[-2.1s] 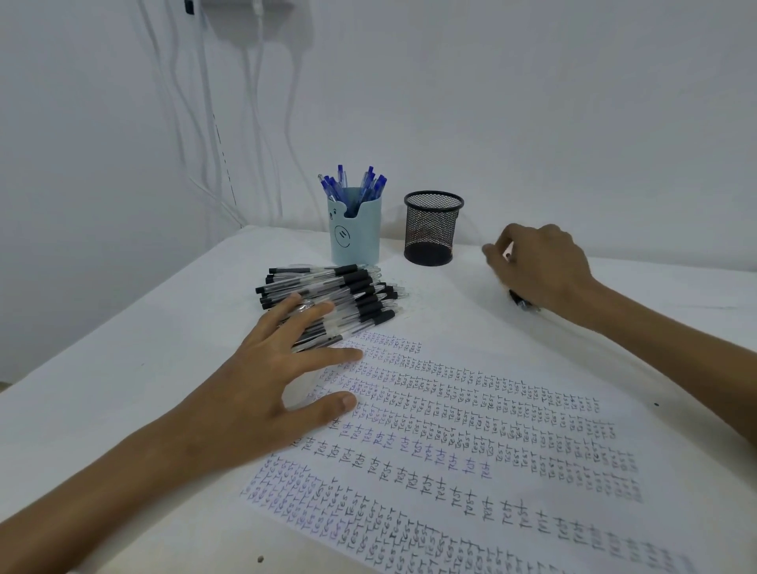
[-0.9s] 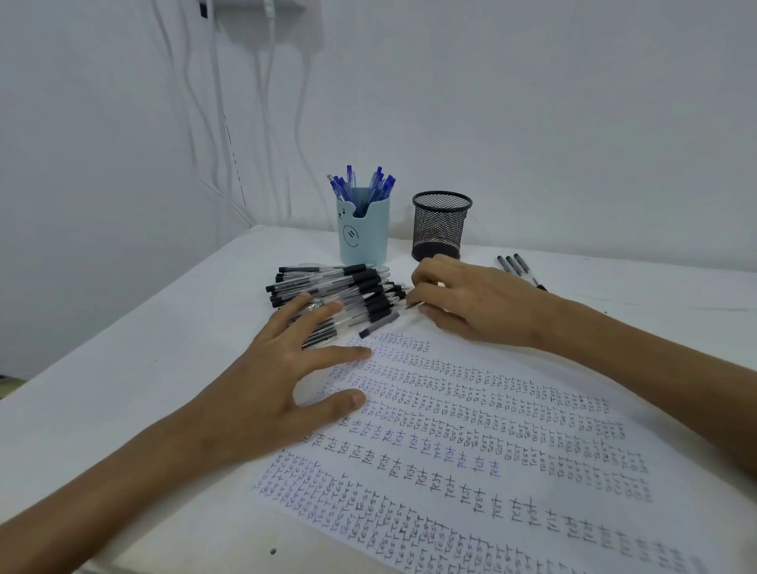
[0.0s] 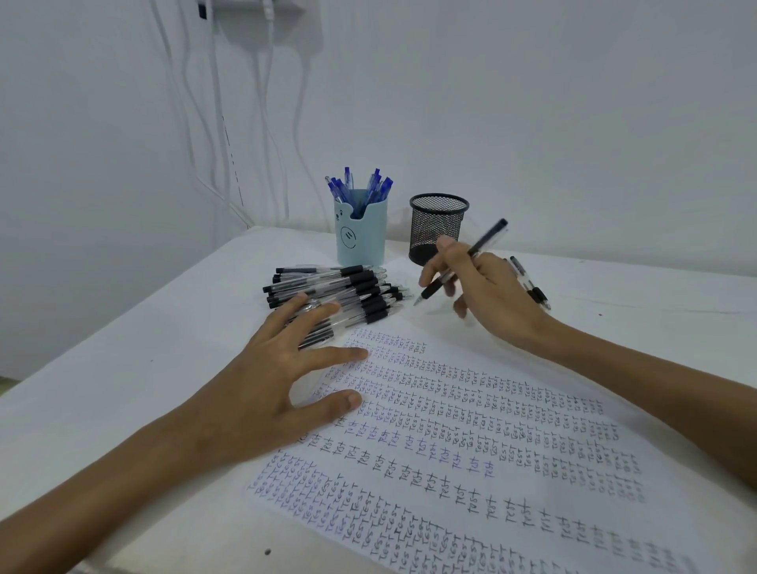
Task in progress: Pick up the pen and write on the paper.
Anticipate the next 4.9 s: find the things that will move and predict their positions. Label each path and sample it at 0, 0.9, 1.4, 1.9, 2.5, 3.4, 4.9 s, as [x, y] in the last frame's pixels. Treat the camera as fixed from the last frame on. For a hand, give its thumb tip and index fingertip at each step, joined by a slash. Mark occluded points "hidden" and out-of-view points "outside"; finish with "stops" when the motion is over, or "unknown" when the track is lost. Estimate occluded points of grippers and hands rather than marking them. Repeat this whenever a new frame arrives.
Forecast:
black pen with clear barrel: [461, 262] [464, 292] [463, 294] [463, 292] [463, 288] [476, 284] hidden
right hand: [446, 237]/[426, 287] [431, 330]/[434, 337] [431, 331]/[436, 339] [431, 330]/[438, 338] [432, 328]/[439, 335] [447, 274]/[449, 275] [433, 278]/[430, 271]

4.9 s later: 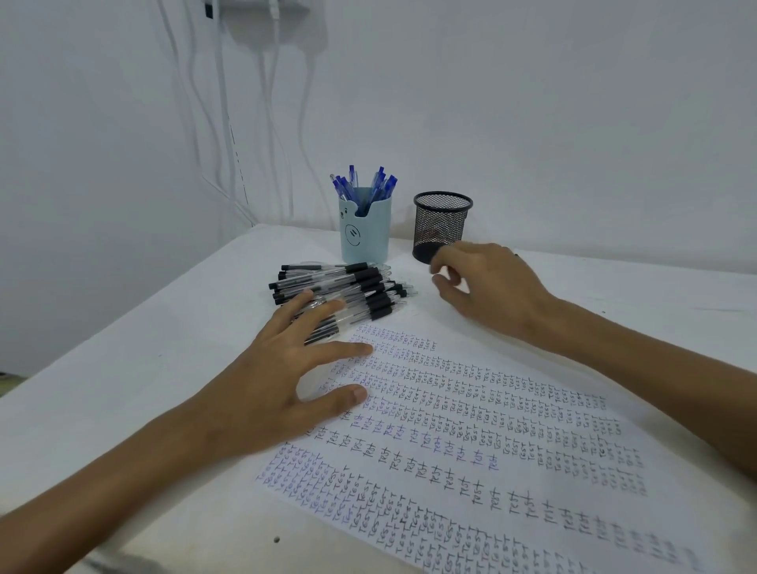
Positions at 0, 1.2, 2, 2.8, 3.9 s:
black pen with clear barrel: hidden [441, 274] [466, 279] [474, 292] [472, 286]
right hand: [437, 275]/[434, 268] [410, 276]/[466, 285] [429, 303]/[424, 311] [436, 330]/[443, 338] [440, 327]/[445, 334]

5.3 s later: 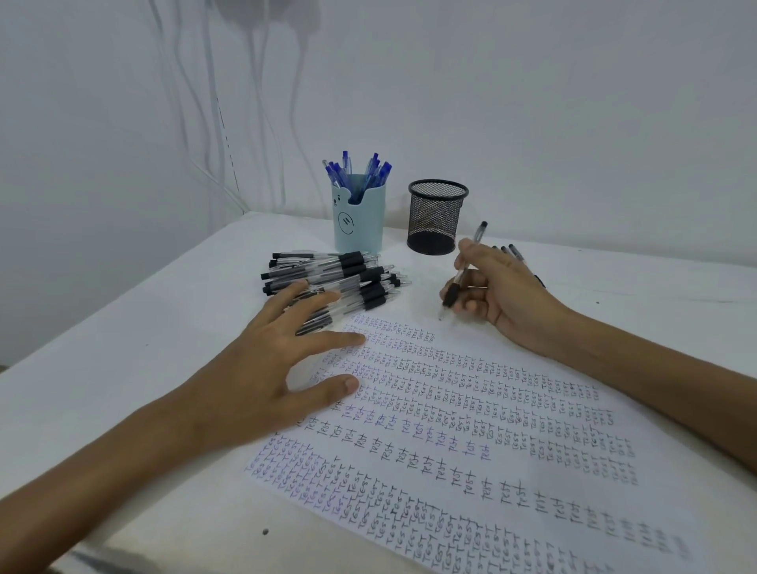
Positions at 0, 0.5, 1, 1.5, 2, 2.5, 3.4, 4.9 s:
black pen with clear barrel: [462, 271] [489, 283] hidden hidden hidden hidden [484, 277] [484, 277]
black pen with clear barrel: hidden hidden hidden [357, 263] [442, 264] [469, 251] [476, 281] [474, 279]
right hand: [461, 243]/[461, 267] [466, 265]/[492, 255] [399, 268]/[393, 249] [400, 263]/[380, 249] [400, 267]/[458, 276] [453, 231]/[431, 272] [438, 317]/[443, 326] [439, 313]/[447, 322]

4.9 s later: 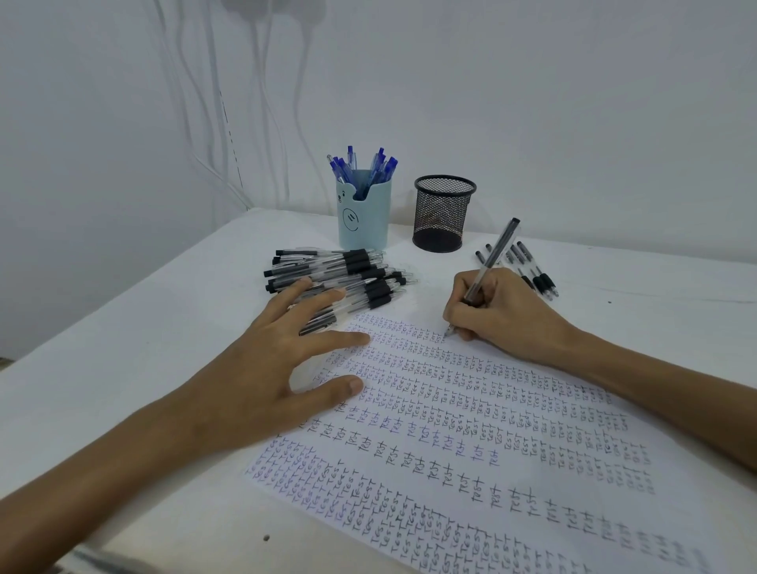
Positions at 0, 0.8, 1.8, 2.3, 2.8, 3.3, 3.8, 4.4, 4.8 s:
black pen with clear barrel: [483, 277] [487, 272] [503, 278] [503, 278] [503, 278] hidden hidden hidden hidden
black pen with clear barrel: hidden hidden hidden hidden hidden [371, 288] [422, 272] [403, 245] [450, 257]
right hand: [446, 312]/[454, 321] [454, 272]/[458, 268] [476, 258]/[499, 251] [434, 262]/[437, 257] [383, 297]/[379, 285] [419, 278]/[393, 262] [408, 280]/[462, 280] [413, 254]/[429, 285] [409, 263]/[458, 281]

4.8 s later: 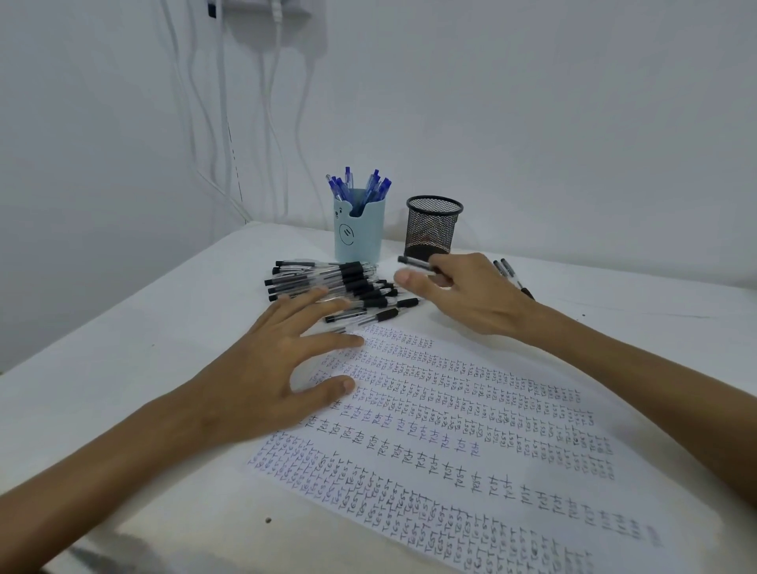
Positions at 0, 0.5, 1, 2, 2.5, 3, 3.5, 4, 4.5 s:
black pen with clear barrel: [438, 270] [477, 256] [473, 282] [475, 297] [474, 294] [474, 294] [485, 281] [480, 275] [494, 270]
left hand: [354, 378]/[367, 337] [357, 394]/[379, 349] [351, 390]/[374, 348] [350, 390]/[374, 350] [350, 389]/[373, 348] [349, 390]/[373, 350] [349, 389]/[373, 350] [348, 390]/[370, 354] [325, 344]/[341, 327]
right hand: [400, 274]/[445, 292] [438, 220]/[455, 266] [436, 304]/[439, 317] [435, 332]/[440, 340] [437, 329]/[445, 337] [438, 328]/[444, 336] [443, 303]/[450, 323] [483, 247]/[458, 278] [470, 262]/[507, 278]

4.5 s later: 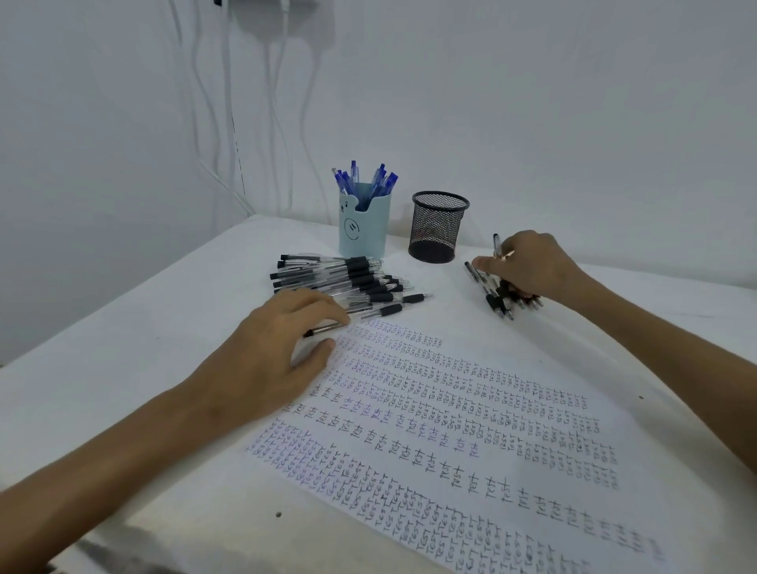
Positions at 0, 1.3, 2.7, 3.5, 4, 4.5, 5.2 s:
black pen with clear barrel: [356, 320] [441, 285] [483, 294] [482, 292] [485, 291] [494, 279] [484, 283]
left hand: [333, 339]/[348, 322] [351, 350]/[365, 313] [360, 376]/[377, 358] [359, 374]/[377, 357] [359, 375]/[376, 358] [355, 366]/[369, 348] [302, 325]/[314, 305]
right hand: [476, 259]/[513, 275] [411, 267]/[449, 299] [446, 327]/[454, 335] [446, 322]/[455, 333] [448, 318]/[457, 330] [454, 300]/[463, 315] [471, 252]/[451, 285]

